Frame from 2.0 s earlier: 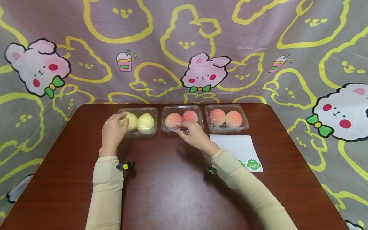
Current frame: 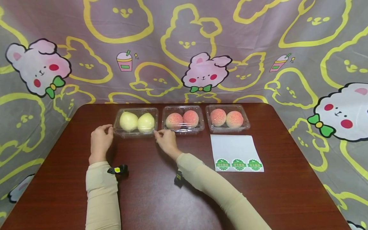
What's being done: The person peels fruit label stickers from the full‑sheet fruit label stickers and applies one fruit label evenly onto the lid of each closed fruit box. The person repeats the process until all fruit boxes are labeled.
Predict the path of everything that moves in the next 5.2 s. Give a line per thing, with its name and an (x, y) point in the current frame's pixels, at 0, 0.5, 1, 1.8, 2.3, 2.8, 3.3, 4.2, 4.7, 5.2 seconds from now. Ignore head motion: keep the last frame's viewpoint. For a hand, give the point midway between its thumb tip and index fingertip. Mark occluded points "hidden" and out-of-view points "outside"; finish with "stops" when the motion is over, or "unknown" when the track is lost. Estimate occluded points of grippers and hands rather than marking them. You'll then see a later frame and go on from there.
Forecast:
clear plastic box of yellow pears: (137, 121) (137, 122) (137, 123) (137, 128) (137, 129) (137, 132) (136, 137) (136, 139) (136, 140) (137, 144)
left hand: (109, 127) (110, 127) (111, 130) (112, 132) (113, 131) (114, 135) (112, 141) (114, 136) (114, 138) (114, 142)
right hand: (154, 133) (153, 133) (153, 134) (155, 139) (156, 137) (156, 141) (156, 146) (157, 141) (157, 142) (158, 146)

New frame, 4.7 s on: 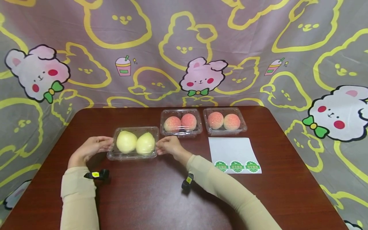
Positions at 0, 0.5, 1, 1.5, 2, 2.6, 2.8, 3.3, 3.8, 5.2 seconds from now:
clear plastic box of yellow pears: (135, 143) (135, 147) (136, 150) (138, 152) (140, 154) (142, 154) (143, 154) (147, 155) (150, 155) (158, 155)
left hand: (112, 141) (113, 145) (113, 149) (115, 152) (117, 153) (119, 153) (120, 153) (124, 154) (127, 155) (135, 155)
right hand: (155, 145) (157, 149) (159, 152) (161, 155) (163, 155) (165, 154) (166, 154) (170, 153) (173, 153) (181, 154)

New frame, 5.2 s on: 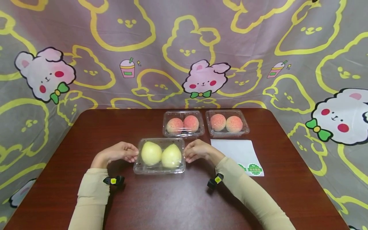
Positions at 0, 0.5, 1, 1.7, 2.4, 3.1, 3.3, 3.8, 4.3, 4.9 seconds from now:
clear plastic box of yellow pears: (160, 156) (164, 156) (167, 156) (171, 156) (175, 156) (179, 155) (180, 155) (184, 154) stops
left hand: (138, 155) (142, 156) (144, 156) (148, 156) (152, 156) (156, 155) (157, 155) (161, 155) (161, 155) (160, 150)
right hand: (183, 155) (187, 156) (190, 156) (194, 156) (198, 156) (203, 155) (204, 155) (207, 154) (208, 154) (212, 148)

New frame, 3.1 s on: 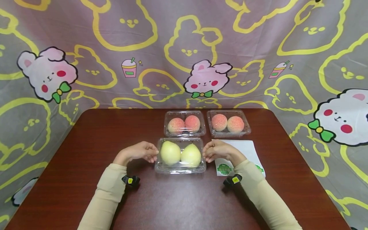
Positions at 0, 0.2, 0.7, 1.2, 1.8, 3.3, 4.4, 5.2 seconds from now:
left hand: (157, 155) (158, 155) (162, 154) (163, 154) (161, 150) (161, 144) (158, 143) (159, 141)
right hand: (204, 155) (205, 155) (209, 154) (210, 154) (214, 148) (247, 142) (257, 151) (255, 155)

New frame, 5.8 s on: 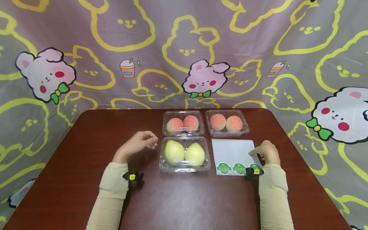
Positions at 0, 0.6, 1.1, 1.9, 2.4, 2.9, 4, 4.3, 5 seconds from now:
white sheet of green label stickers: (237, 157) (237, 157) (237, 157) (238, 156) (243, 153) (243, 143) (224, 123) (218, 124) (210, 126)
left hand: (156, 141) (157, 141) (157, 141) (156, 140) (159, 139) (162, 138) (178, 135) (179, 135) (183, 135)
right hand: (255, 155) (254, 154) (251, 155) (254, 154) (255, 144) (256, 133) (243, 115) (237, 116) (229, 118)

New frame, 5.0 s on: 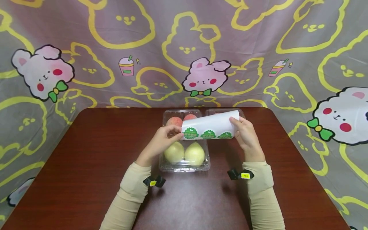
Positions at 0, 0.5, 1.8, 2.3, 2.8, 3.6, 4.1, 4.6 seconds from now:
white sheet of green label stickers: (210, 127) (204, 125) (202, 124) (202, 122) (204, 121) (207, 113) (205, 113) (202, 111)
left hand: (183, 135) (178, 131) (173, 125) (174, 124) (177, 123) (177, 123) (175, 123) (173, 124)
right hand: (229, 118) (224, 121) (217, 125) (218, 121) (214, 123) (212, 125) (209, 125) (208, 126)

